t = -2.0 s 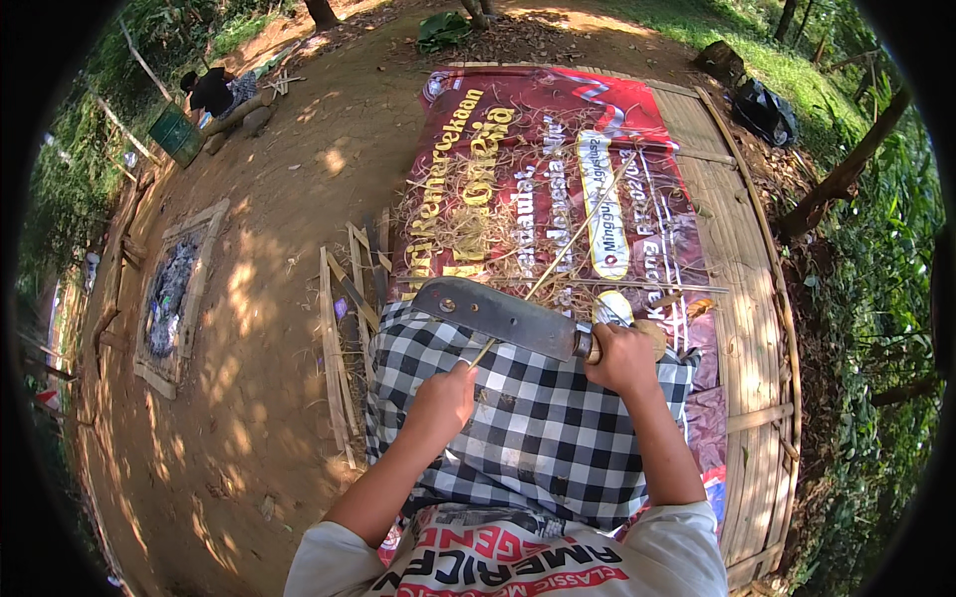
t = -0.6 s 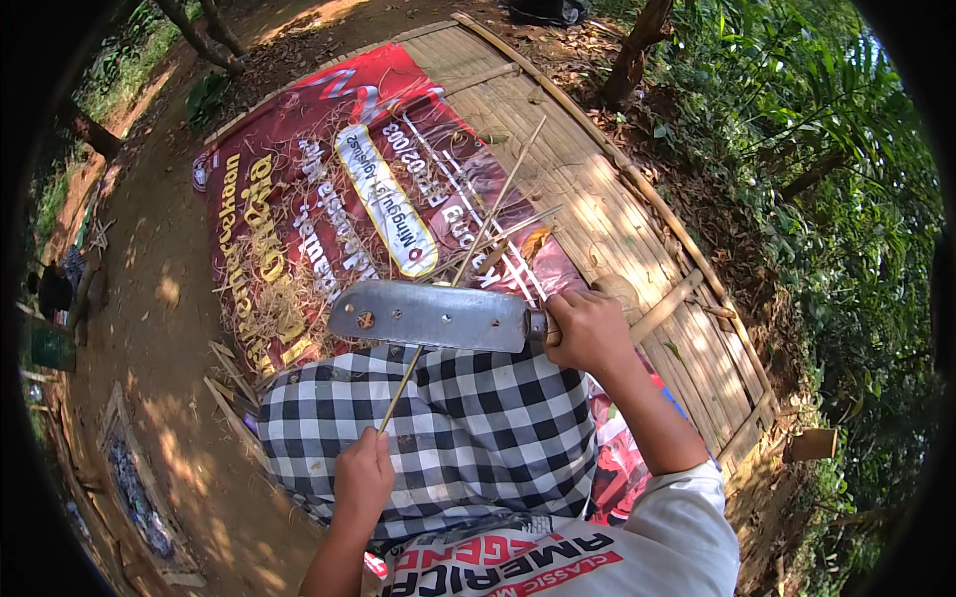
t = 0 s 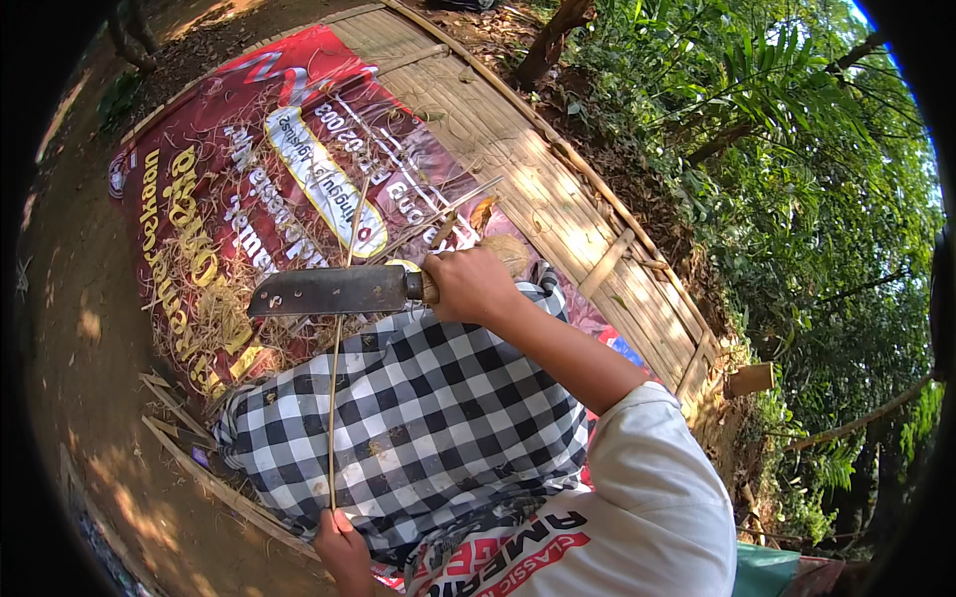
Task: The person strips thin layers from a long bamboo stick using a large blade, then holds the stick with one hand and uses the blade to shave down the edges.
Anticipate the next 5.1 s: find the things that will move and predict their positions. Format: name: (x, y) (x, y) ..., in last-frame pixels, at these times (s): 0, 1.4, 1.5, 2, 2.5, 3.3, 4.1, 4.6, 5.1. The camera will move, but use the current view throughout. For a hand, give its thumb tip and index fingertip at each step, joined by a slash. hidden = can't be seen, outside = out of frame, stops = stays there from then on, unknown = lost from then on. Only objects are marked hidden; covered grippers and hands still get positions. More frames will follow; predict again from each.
large knife with wooden handle: (376, 288) (347, 425) (349, 419) (346, 426) (377, 395) (366, 357) (421, 220) (443, 220) (383, 317)
long thin bamboo strip: (339, 321) (311, 370) (320, 369) (318, 377) (331, 364) (333, 334) (365, 338) (374, 330) (353, 342)
left hand: (338, 510)/(340, 526) (325, 494)/(332, 512) (326, 493)/(332, 509) (331, 500)/(337, 514) (344, 498)/(348, 514) (332, 465)/(335, 481) stops
right hand: (445, 294)/(442, 275) (414, 412)/(400, 380) (419, 406)/(408, 372) (418, 384)/(416, 370) (450, 340)/(446, 327) (425, 325)/(427, 316) (475, 251)/(477, 236) (496, 248)/(500, 233) (449, 333)/(444, 310)

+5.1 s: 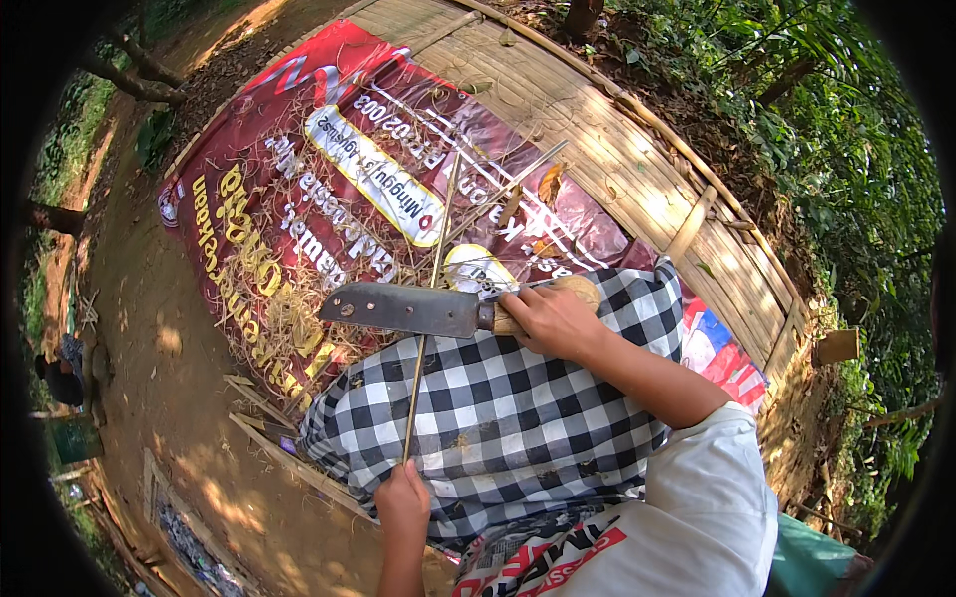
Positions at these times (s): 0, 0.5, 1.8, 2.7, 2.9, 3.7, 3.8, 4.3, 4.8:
large knife with wooden handle: (448, 313) (473, 266) (506, 310) (488, 336) (481, 335) (469, 359) (471, 337) (463, 332) (452, 380)
long thin bamboo strip: (423, 337) (420, 347) (428, 365) (415, 371) (414, 367) (417, 374) (412, 370) (409, 368) (416, 380)
left hand: (410, 464)/(411, 478) (395, 479)/(396, 496) (385, 470)/(374, 499) (383, 470)/(381, 489) stops
right hand: (520, 323)/(512, 300) (507, 349)/(511, 332) (536, 392)/(536, 380) (537, 406)/(532, 394) (524, 407)/(522, 395) (524, 423)/(522, 413) (527, 406)/(525, 398) (503, 416)/(502, 408) (511, 434)/(510, 431)

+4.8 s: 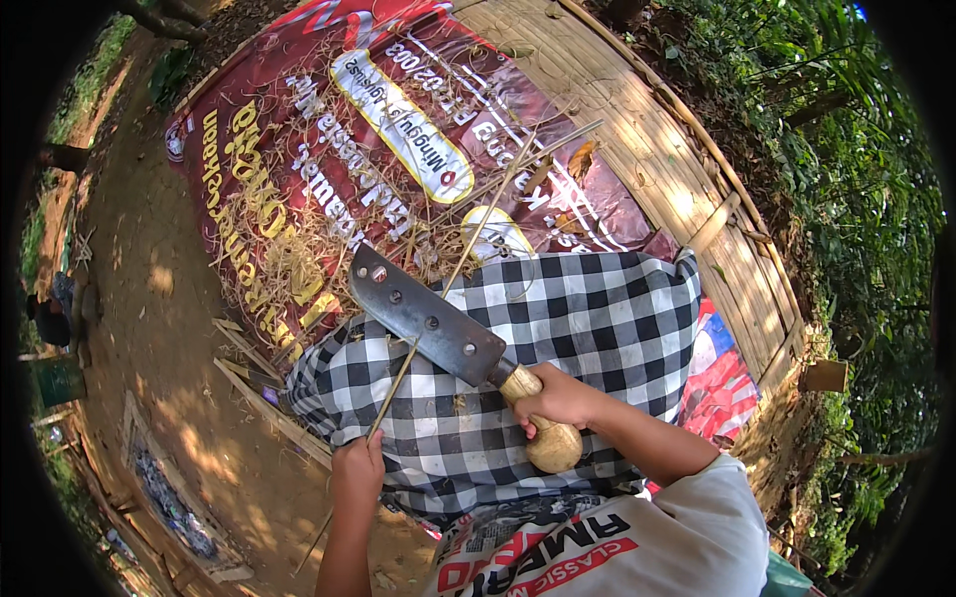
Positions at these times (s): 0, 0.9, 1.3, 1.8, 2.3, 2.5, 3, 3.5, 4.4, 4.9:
large knife with wooden handle: (459, 345) (483, 299) (492, 288) (474, 345) (461, 361) (463, 384) (549, 294) (627, 287) (681, 242) (687, 210)
long thin bamboo strip: (417, 340) (414, 335) (415, 335) (412, 346) (401, 364) (397, 373) (298, 253) (179, 159) (517, 324) (545, 306)
left hand: (377, 432)/(370, 452) (377, 429)/(374, 448) (378, 430)/(374, 450) (378, 429)/(373, 449) (379, 433)/(376, 450) (377, 432)/(375, 449) (316, 361)/(332, 397) unknown
right hand: (515, 409)/(513, 406) (521, 390)/(519, 383) (528, 389)/(526, 381) (518, 414)/(518, 409) (523, 431)/(521, 426) (522, 442)/(517, 435) (561, 403)/(557, 388) (586, 402)/(599, 383) (619, 336)/(625, 280) (636, 309)/(632, 253)

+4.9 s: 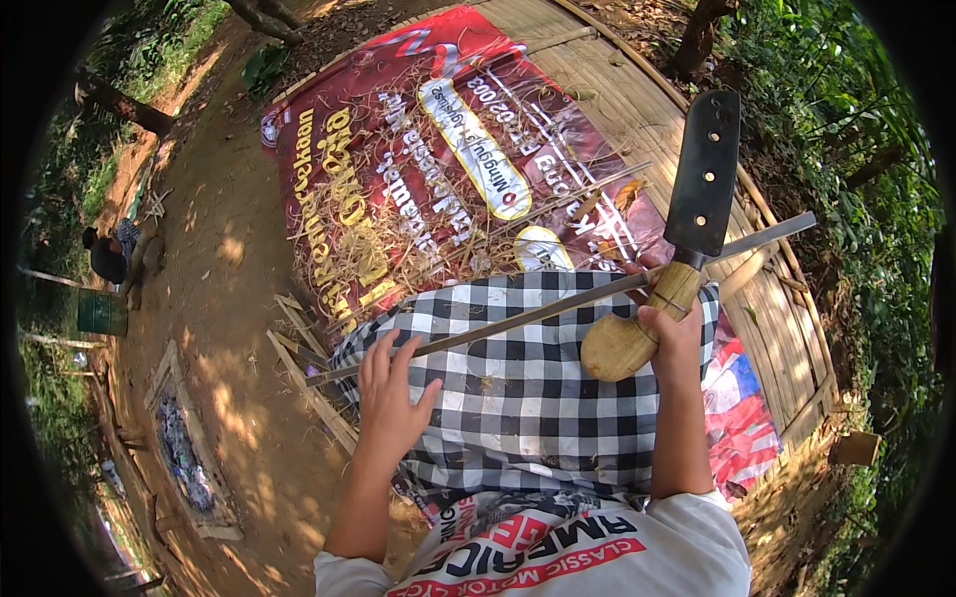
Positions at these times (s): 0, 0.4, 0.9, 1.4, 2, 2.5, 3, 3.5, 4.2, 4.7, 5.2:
large knife with wooden handle: (696, 228) (665, 178) (516, 294) (484, 326) (480, 331) (518, 284) (521, 288) (518, 289) (471, 329) (489, 295) (527, 245)
long thin bamboo strip: (568, 301) (545, 293) (480, 226) (483, 253) (479, 238) (508, 236) (508, 231) (482, 247) (493, 246) (504, 247) (508, 257)
left hand: (435, 385)/(418, 343) (413, 362)/(400, 364) (433, 338)/(429, 349) (424, 366)/(418, 377) (403, 379)/(398, 395) (427, 371)/(422, 385) (410, 393)/(406, 405) (400, 421)/(397, 432) (404, 416)/(401, 426) stops
right hand: (644, 311)/(649, 266) (648, 282)/(656, 239) (571, 376)/(576, 337) (534, 379)/(536, 329) (540, 359)/(533, 314) (558, 334)/(570, 293) (562, 338)/(575, 298) (554, 332)/(566, 295) (519, 356)/(536, 319) (527, 338)/(554, 309) (551, 296)/(579, 277)

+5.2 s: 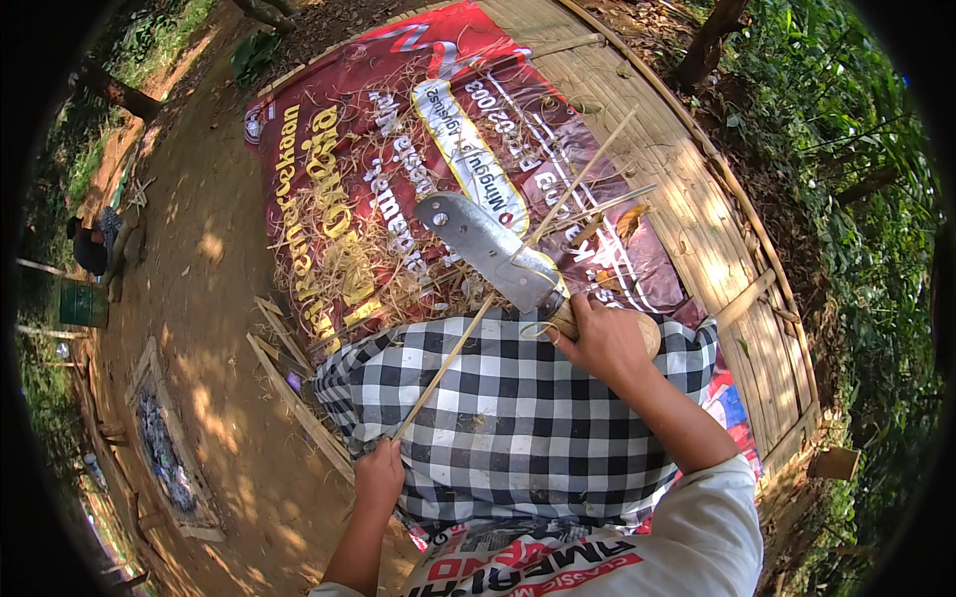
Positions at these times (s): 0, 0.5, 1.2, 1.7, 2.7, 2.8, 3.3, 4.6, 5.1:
large knife with wooden handle: (527, 278) (544, 275) (525, 298) (447, 377) (444, 390) (439, 397) (438, 395) (447, 367) (432, 357)
long thin bamboo strip: (503, 281) (501, 277) (507, 257) (493, 279) (477, 307) (470, 303) (471, 303) (456, 280) (454, 279)
right hand: (550, 333)/(580, 314) (562, 333)/(599, 314) (579, 347)/(594, 322) (507, 421)/(514, 392) (488, 444)/(504, 410) (485, 443)/(503, 405) (485, 432)/(500, 397) (495, 383)/(512, 348) (474, 380)/(503, 346)

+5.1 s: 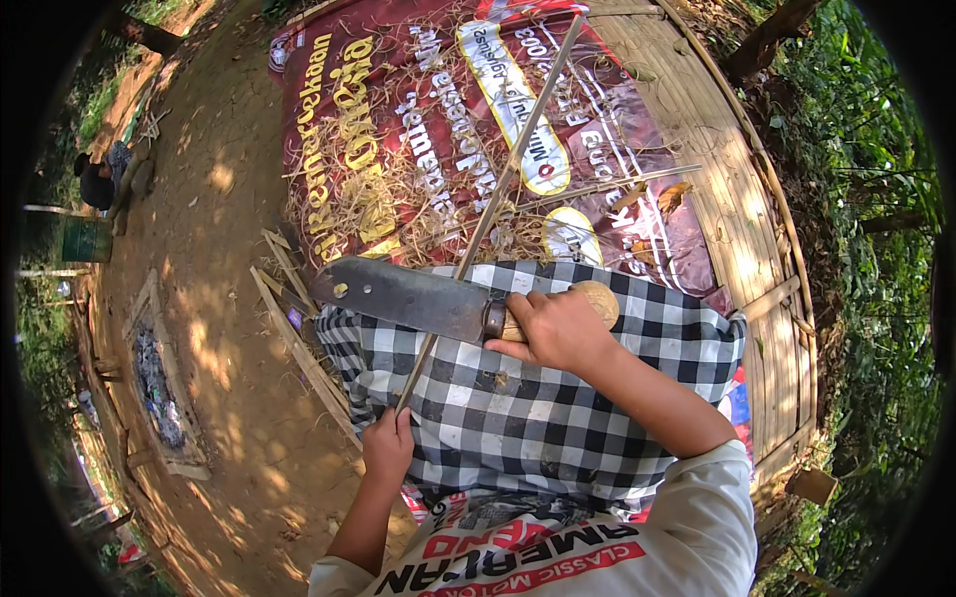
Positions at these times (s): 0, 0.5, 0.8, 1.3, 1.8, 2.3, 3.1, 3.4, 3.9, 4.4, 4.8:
large knife with wooden handle: (454, 309) (566, 166) (449, 308) (495, 234) (519, 206) (539, 215) (507, 256) (503, 268) (496, 280) (484, 311) (490, 291)
long thin bamboo strip: (482, 228) (490, 222) (480, 225) (479, 230) (477, 231) (477, 214) (447, 206) (450, 214) (493, 236) (490, 229) (496, 229)
left hand: (406, 410)/(401, 423) (406, 408)/(400, 418) (404, 411)/(399, 421) (403, 409)/(396, 421) (400, 409)/(393, 421) (400, 406)/(395, 415) (378, 431)/(371, 454) (373, 440)/(367, 463) (380, 433)/(373, 452) (385, 429)/(377, 445) (393, 423)/(386, 441)
right hand: (498, 340)/(532, 306) (586, 224)/(622, 214) (492, 337)/(531, 306) (525, 279)/(566, 257) (556, 242)/(594, 231) (573, 267)/(605, 256) (560, 298)/(581, 266) (560, 304)/(581, 268) (553, 313)/(572, 280) (543, 322)/(565, 289) (528, 332)/(569, 303)

